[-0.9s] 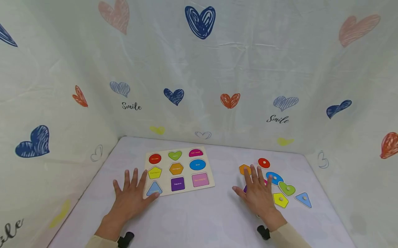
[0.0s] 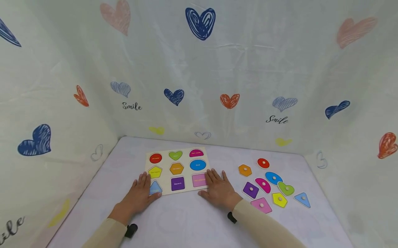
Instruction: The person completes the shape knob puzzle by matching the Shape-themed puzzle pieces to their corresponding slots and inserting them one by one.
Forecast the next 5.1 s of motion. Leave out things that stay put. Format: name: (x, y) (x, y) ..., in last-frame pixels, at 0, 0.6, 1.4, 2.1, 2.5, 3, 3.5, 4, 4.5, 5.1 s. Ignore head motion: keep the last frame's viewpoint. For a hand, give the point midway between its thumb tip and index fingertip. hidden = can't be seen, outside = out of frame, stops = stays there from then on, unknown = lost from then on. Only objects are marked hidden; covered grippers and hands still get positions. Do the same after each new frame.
wooden shape puzzle board: (178, 169) (191, 176) (202, 194) stops
left hand: (151, 188) (164, 191) (172, 210) (167, 213) stops
right hand: (200, 186) (214, 198) (226, 227) (231, 225) (233, 223) (233, 222) (254, 186) (270, 164) (268, 161) (264, 164)

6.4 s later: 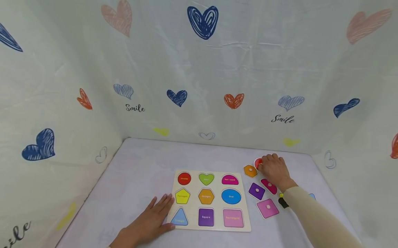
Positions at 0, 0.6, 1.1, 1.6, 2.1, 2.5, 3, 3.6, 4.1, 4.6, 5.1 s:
red circle puzzle piece: (260, 164) (236, 170) (215, 173) (200, 175) (188, 177) (185, 178) stops
right hand: (262, 167) (236, 172) (215, 174) (200, 177) (188, 176) (184, 177) (182, 178) (182, 178) (183, 177) (185, 175) (199, 173)

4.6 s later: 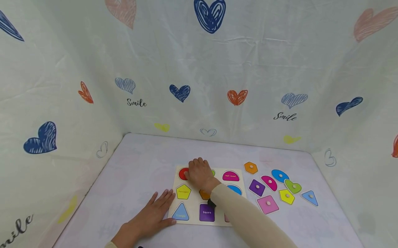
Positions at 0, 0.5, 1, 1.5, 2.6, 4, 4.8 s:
green heart puzzle piece: (293, 187) (293, 187) (293, 187) (293, 187) (292, 186) (288, 183) (254, 173)
right hand: (186, 172) (200, 169) (216, 170) (243, 173) (295, 189) (292, 184) (256, 174)

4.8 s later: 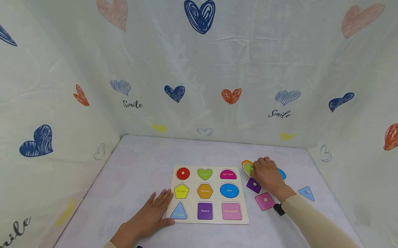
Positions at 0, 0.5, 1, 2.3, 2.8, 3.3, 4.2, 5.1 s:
green heart puzzle piece: (251, 170) (230, 170) (213, 171) (205, 173) stops
right hand: (253, 171) (230, 170) (214, 170) (205, 174) (205, 174) (205, 174) (220, 170) (259, 177)

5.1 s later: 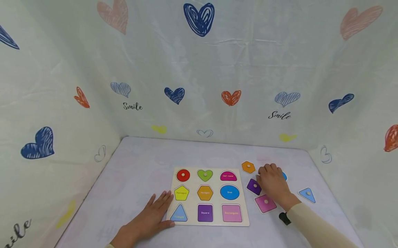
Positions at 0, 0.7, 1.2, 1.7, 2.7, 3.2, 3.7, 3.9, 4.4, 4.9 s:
magenta semicircle puzzle piece: hidden (266, 180) (266, 180) (264, 177) (242, 171) (229, 174) stops
right hand: (259, 178) (269, 182) (269, 182) (267, 180) (243, 174) (230, 176) stops

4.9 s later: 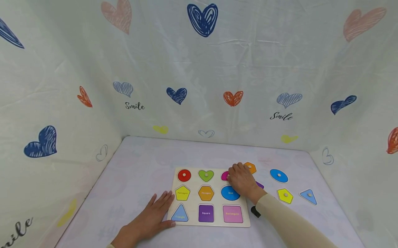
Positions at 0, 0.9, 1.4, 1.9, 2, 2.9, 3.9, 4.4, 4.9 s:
yellow pentagon puzzle piece: (285, 196) (285, 196) (285, 196) (285, 195) (285, 195) (285, 195) (274, 186) (258, 182) (235, 180)
right hand: (228, 177) (236, 176) (251, 179) (276, 190) (280, 192) (288, 199) (276, 190) (259, 185) (236, 182)

